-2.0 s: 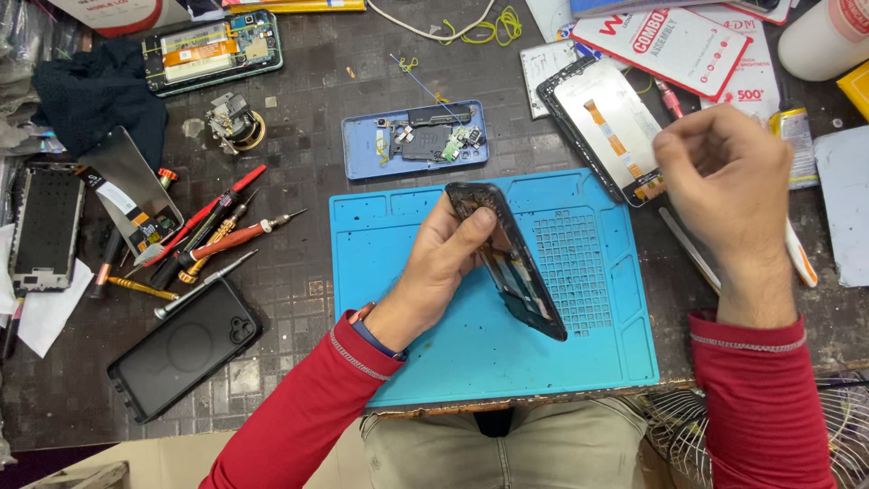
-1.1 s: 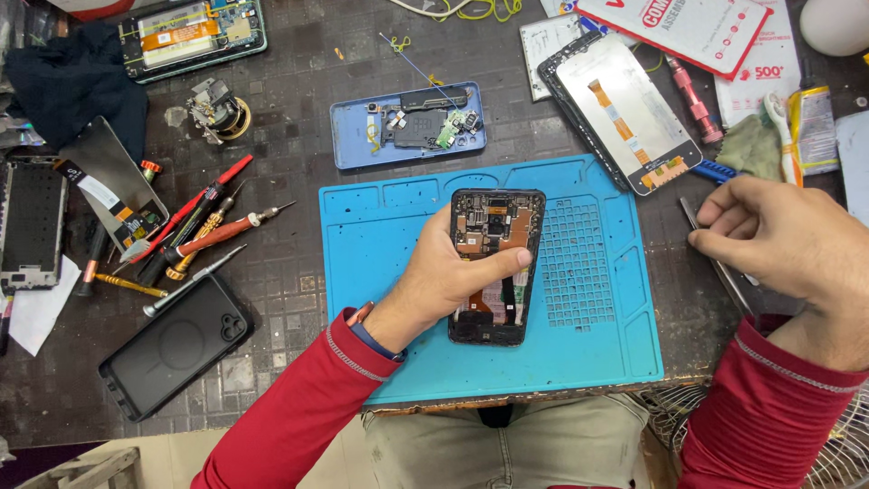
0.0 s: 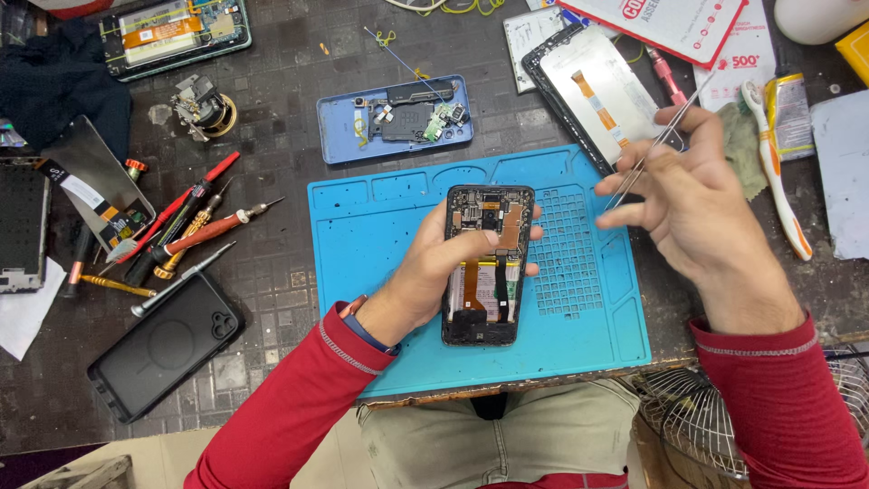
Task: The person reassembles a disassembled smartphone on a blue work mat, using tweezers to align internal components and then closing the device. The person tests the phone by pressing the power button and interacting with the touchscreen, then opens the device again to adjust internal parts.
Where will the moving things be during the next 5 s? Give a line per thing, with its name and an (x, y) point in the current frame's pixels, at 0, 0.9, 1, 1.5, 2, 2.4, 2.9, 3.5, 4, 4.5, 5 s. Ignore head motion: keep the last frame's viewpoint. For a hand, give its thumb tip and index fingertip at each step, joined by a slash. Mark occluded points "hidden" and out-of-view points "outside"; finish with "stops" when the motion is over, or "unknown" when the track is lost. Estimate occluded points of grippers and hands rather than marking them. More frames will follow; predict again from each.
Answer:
long silver tweezers: (661, 140) (657, 161) (654, 162) (643, 180) (627, 167) (618, 167) (605, 179) (613, 165) (639, 143) (636, 171) (551, 240)
left hand: (496, 236)/(521, 204) (467, 202)/(532, 207) (468, 202)/(534, 209) (465, 204)/(531, 209) (461, 206)/(516, 212) (461, 206)/(514, 210) (459, 206)/(523, 215) (456, 206)/(520, 210) (450, 205)/(531, 202) (432, 195)/(532, 206) (435, 200)/(521, 206)
right hand: (650, 149)/(659, 113) (610, 180)/(636, 150) (605, 177)/(633, 152) (592, 198)/(620, 169) (595, 187)/(613, 163) (594, 189)/(610, 171) (588, 201)/(602, 185) (598, 192)/(616, 168) (641, 169)/(644, 143) (629, 199)/(665, 161) (557, 268)/(591, 252)

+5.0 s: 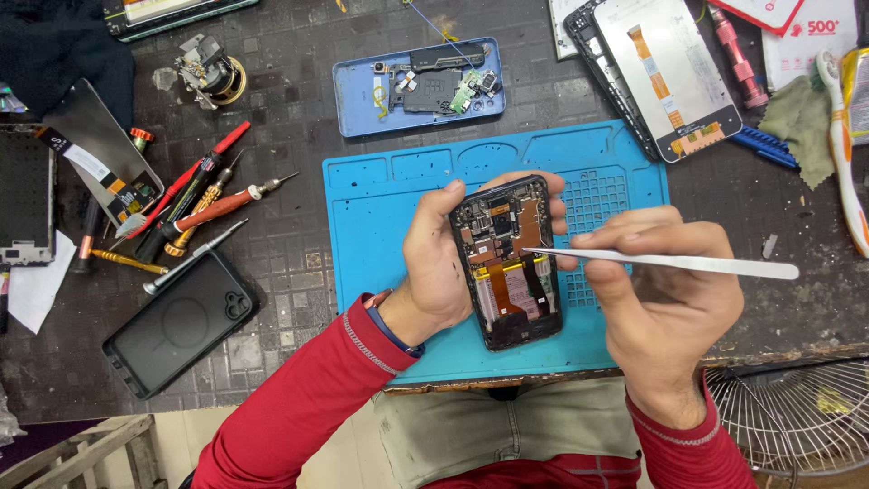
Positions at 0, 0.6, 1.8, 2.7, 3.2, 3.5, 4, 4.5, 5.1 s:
long silver tweezers: (661, 259) (599, 251) (579, 232) (590, 229) (586, 230) (579, 226) (584, 232) (690, 189) (638, 193)
left hand: (458, 176)/(553, 185) (469, 176)/(560, 200) (472, 175)/(566, 201) (474, 176)/(564, 197) (469, 174)/(563, 195) (469, 175)/(564, 196) (472, 170)/(558, 201) (473, 175)/(568, 196) (478, 189)/(562, 201)
right hand: (595, 257)/(634, 241) (532, 251)/(554, 235) (536, 244)/(548, 229) (547, 240)/(558, 224) (537, 242)/(553, 228) (540, 236)/(550, 225) (538, 240)/(552, 227) (635, 202)/(648, 170) (542, 201)/(587, 186)

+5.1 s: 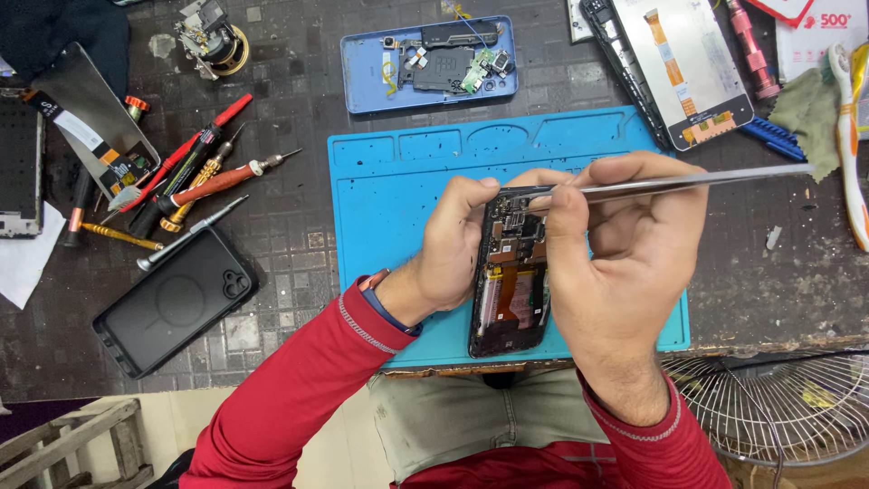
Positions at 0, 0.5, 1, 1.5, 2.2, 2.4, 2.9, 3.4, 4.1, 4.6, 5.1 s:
opened black Oppo smartphone: (513, 269) (513, 271) (512, 272) (510, 273) (518, 276) (521, 276) (519, 276) (521, 272) (519, 266) (517, 263) (483, 215)
long silver tweezers: (665, 183) (656, 208) (653, 209) (644, 218) (592, 115) (591, 107) (582, 106) (633, 119) (662, 112) (704, 109) (534, 140)
left hand: (493, 175)/(578, 189) (490, 178)/(576, 182) (492, 178)/(574, 189) (487, 178)/(574, 180) (494, 183)/(572, 184) (498, 184)/(577, 192) (506, 196)/(570, 189) (503, 201)/(579, 190) (502, 201)/(579, 187) (495, 208)/(576, 188) (446, 198)/(500, 125)
right hand: (563, 189)/(611, 174) (554, 195)/(612, 183) (550, 196)/(608, 185) (547, 202)/(599, 199) (532, 164)/(557, 133) (534, 158)/(555, 127) (530, 156)/(546, 131) (591, 138)/(606, 110) (619, 143)/(624, 123) (664, 145)/(663, 115) (505, 279)/(579, 201)

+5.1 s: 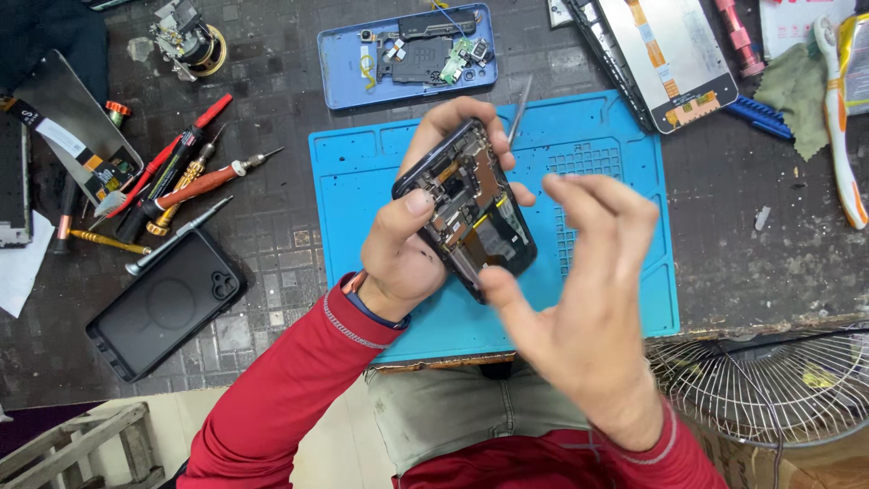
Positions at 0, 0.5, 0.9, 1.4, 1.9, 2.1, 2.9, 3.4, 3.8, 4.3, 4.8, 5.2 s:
opened black Oppo smartphone: (466, 211) (469, 219) (472, 222) (477, 225) (490, 234) (505, 253) (526, 282) (545, 276) (562, 254) (558, 216) (539, 217) (521, 221)
left hand: (426, 195)/(482, 119) (454, 266)/(476, 142) (470, 277)/(485, 144) (476, 286)/(495, 149) (497, 317)/(526, 160) (467, 339)/(535, 182) (537, 379)/(530, 246) (552, 365)/(545, 240) (560, 286)/(546, 217) (544, 229)/(516, 175) (536, 220)/(506, 171) (510, 207)/(485, 184)
right hand: (493, 274)/(562, 193) (461, 291)/(525, 206) (465, 281)/(531, 188) (466, 278)/(535, 185) (478, 291)/(541, 194) (502, 298)/(550, 204) (549, 328)/(556, 211) (562, 322)/(559, 210) (591, 295)/(597, 210) (601, 254)/(603, 216) (578, 248)/(580, 223) (583, 205)/(577, 187)

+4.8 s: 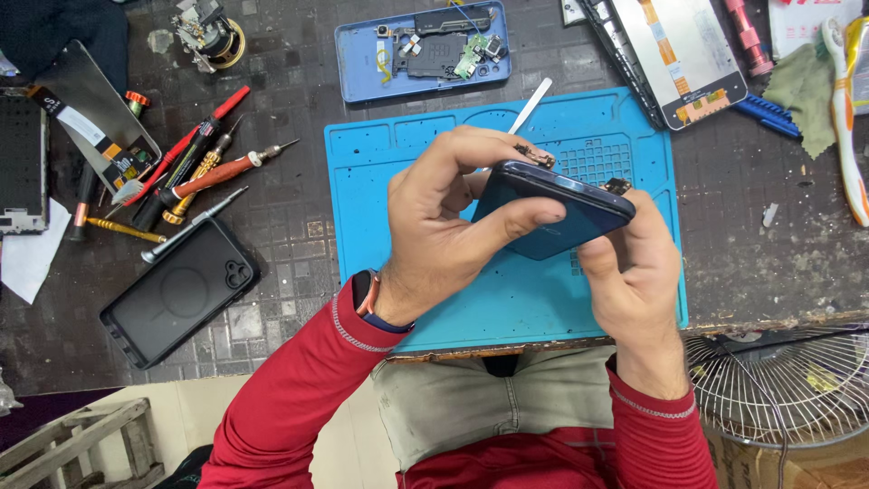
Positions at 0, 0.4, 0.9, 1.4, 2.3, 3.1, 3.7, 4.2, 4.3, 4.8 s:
opened black Oppo smartphone: (550, 212) (532, 215) (533, 219) (532, 215) (533, 205) (534, 201) (532, 200) (541, 203) stops
long silver tweezers: (513, 130) (513, 130) (521, 133) (552, 109) (646, 34) stops
left hand: (548, 213)/(519, 163) (523, 198)/(498, 176) (514, 199)/(497, 172) (516, 196)/(494, 169) (513, 175)/(492, 149) (507, 167)/(495, 142) (499, 151)/(502, 130) (506, 157)/(507, 134) stops
right hand: (588, 243)/(589, 220) (593, 201)/(587, 183) (518, 165)/(498, 130) (520, 151)/(514, 129) (565, 104)/(566, 103) (609, 154)/(602, 142) (593, 133)/(598, 127) (603, 133)/(612, 131) stops

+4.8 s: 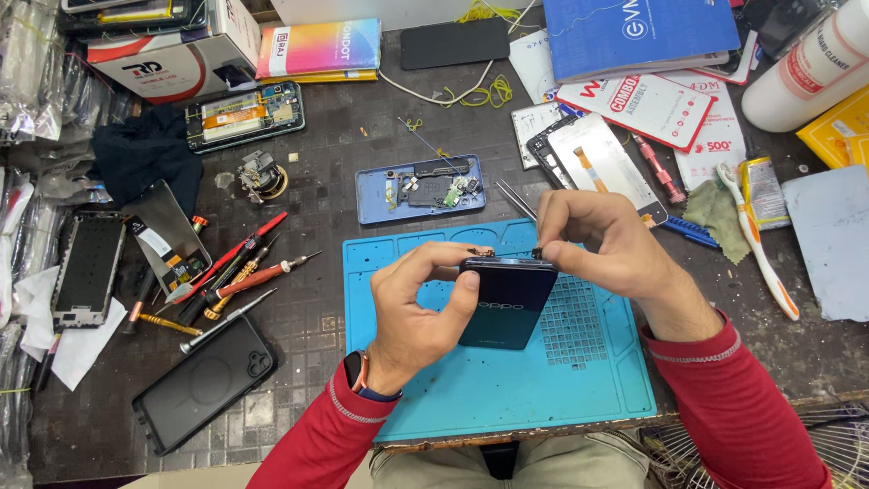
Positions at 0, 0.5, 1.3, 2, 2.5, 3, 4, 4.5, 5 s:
opened black Oppo smartphone: (506, 304) (507, 303) (494, 284) stops
left hand: (474, 272)/(476, 254) (478, 273)/(477, 253) (459, 240)/(459, 232) stops
right hand: (548, 256)/(553, 254) (548, 255)/(553, 253) (527, 220)/(527, 225) (543, 242)/(562, 225) (545, 212)/(560, 206) (532, 210)/(545, 206) (536, 225)/(532, 221) stops

